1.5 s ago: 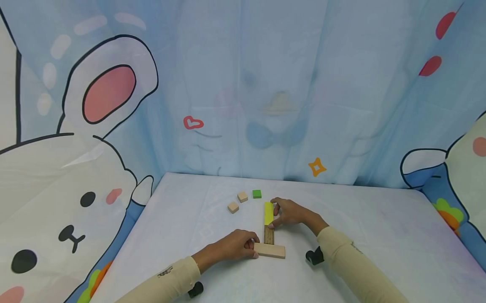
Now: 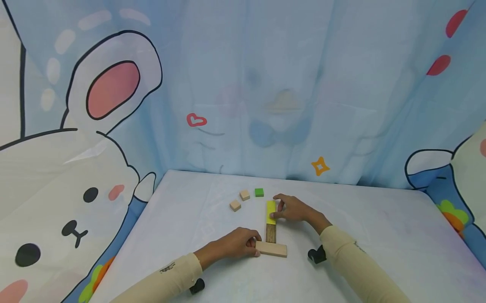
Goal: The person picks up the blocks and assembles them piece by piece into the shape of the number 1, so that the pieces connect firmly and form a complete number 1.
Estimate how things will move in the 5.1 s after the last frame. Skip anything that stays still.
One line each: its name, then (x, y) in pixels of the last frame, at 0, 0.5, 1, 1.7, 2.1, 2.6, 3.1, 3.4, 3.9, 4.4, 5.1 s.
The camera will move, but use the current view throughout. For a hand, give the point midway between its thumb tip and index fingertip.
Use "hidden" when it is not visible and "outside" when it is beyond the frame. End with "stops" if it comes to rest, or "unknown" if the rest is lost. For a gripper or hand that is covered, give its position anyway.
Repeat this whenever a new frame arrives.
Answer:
right hand: (284, 205) (281, 196) (277, 193) (276, 190) (273, 191) (272, 192) (272, 192) (272, 192) (271, 192) (272, 191) (275, 190)

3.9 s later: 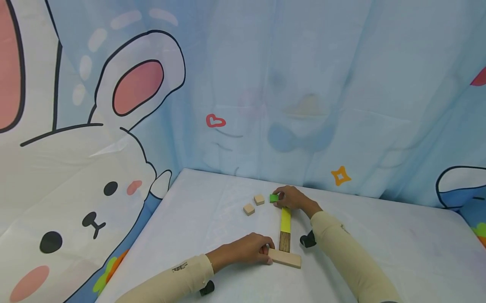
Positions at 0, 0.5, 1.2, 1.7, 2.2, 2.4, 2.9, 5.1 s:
small green block: (274, 198) (274, 197) (279, 196) (282, 198) (285, 199) (286, 200) (290, 202) (293, 202)
right hand: (286, 198) (287, 198) (291, 197) (294, 198) (297, 199) (299, 200) (303, 202) (307, 203)

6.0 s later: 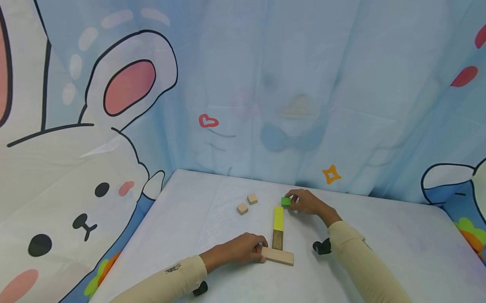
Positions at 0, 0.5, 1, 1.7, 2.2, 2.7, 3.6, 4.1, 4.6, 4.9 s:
left hand: (280, 251) (279, 251) (279, 251) (279, 250) (279, 251) (279, 251) (279, 250) (275, 237) (273, 217) (270, 209)

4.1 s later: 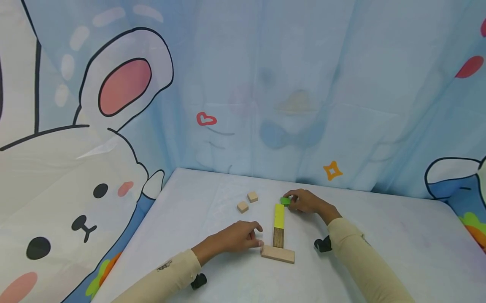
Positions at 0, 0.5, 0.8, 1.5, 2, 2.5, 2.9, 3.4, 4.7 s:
left hand: (275, 235) (273, 215) (270, 207) (264, 197) stops

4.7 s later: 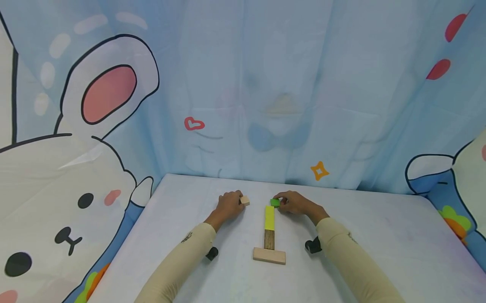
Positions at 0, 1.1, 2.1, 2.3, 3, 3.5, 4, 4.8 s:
small natural wood block: (245, 200) (250, 200) (257, 199) (259, 199) (264, 201) stops
left hand: (257, 200) (262, 199) (270, 199) (271, 199) (275, 200) stops

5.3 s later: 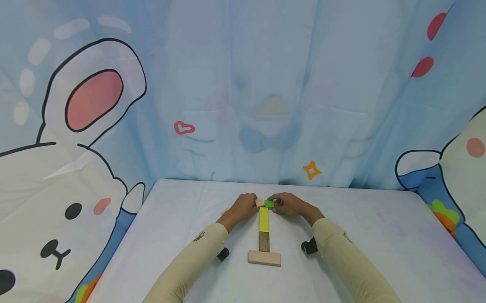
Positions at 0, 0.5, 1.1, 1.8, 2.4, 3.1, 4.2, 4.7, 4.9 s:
left hand: (271, 203) (271, 203) (271, 203) (270, 200) (267, 202) (261, 203) (246, 208) (243, 210) (243, 211)

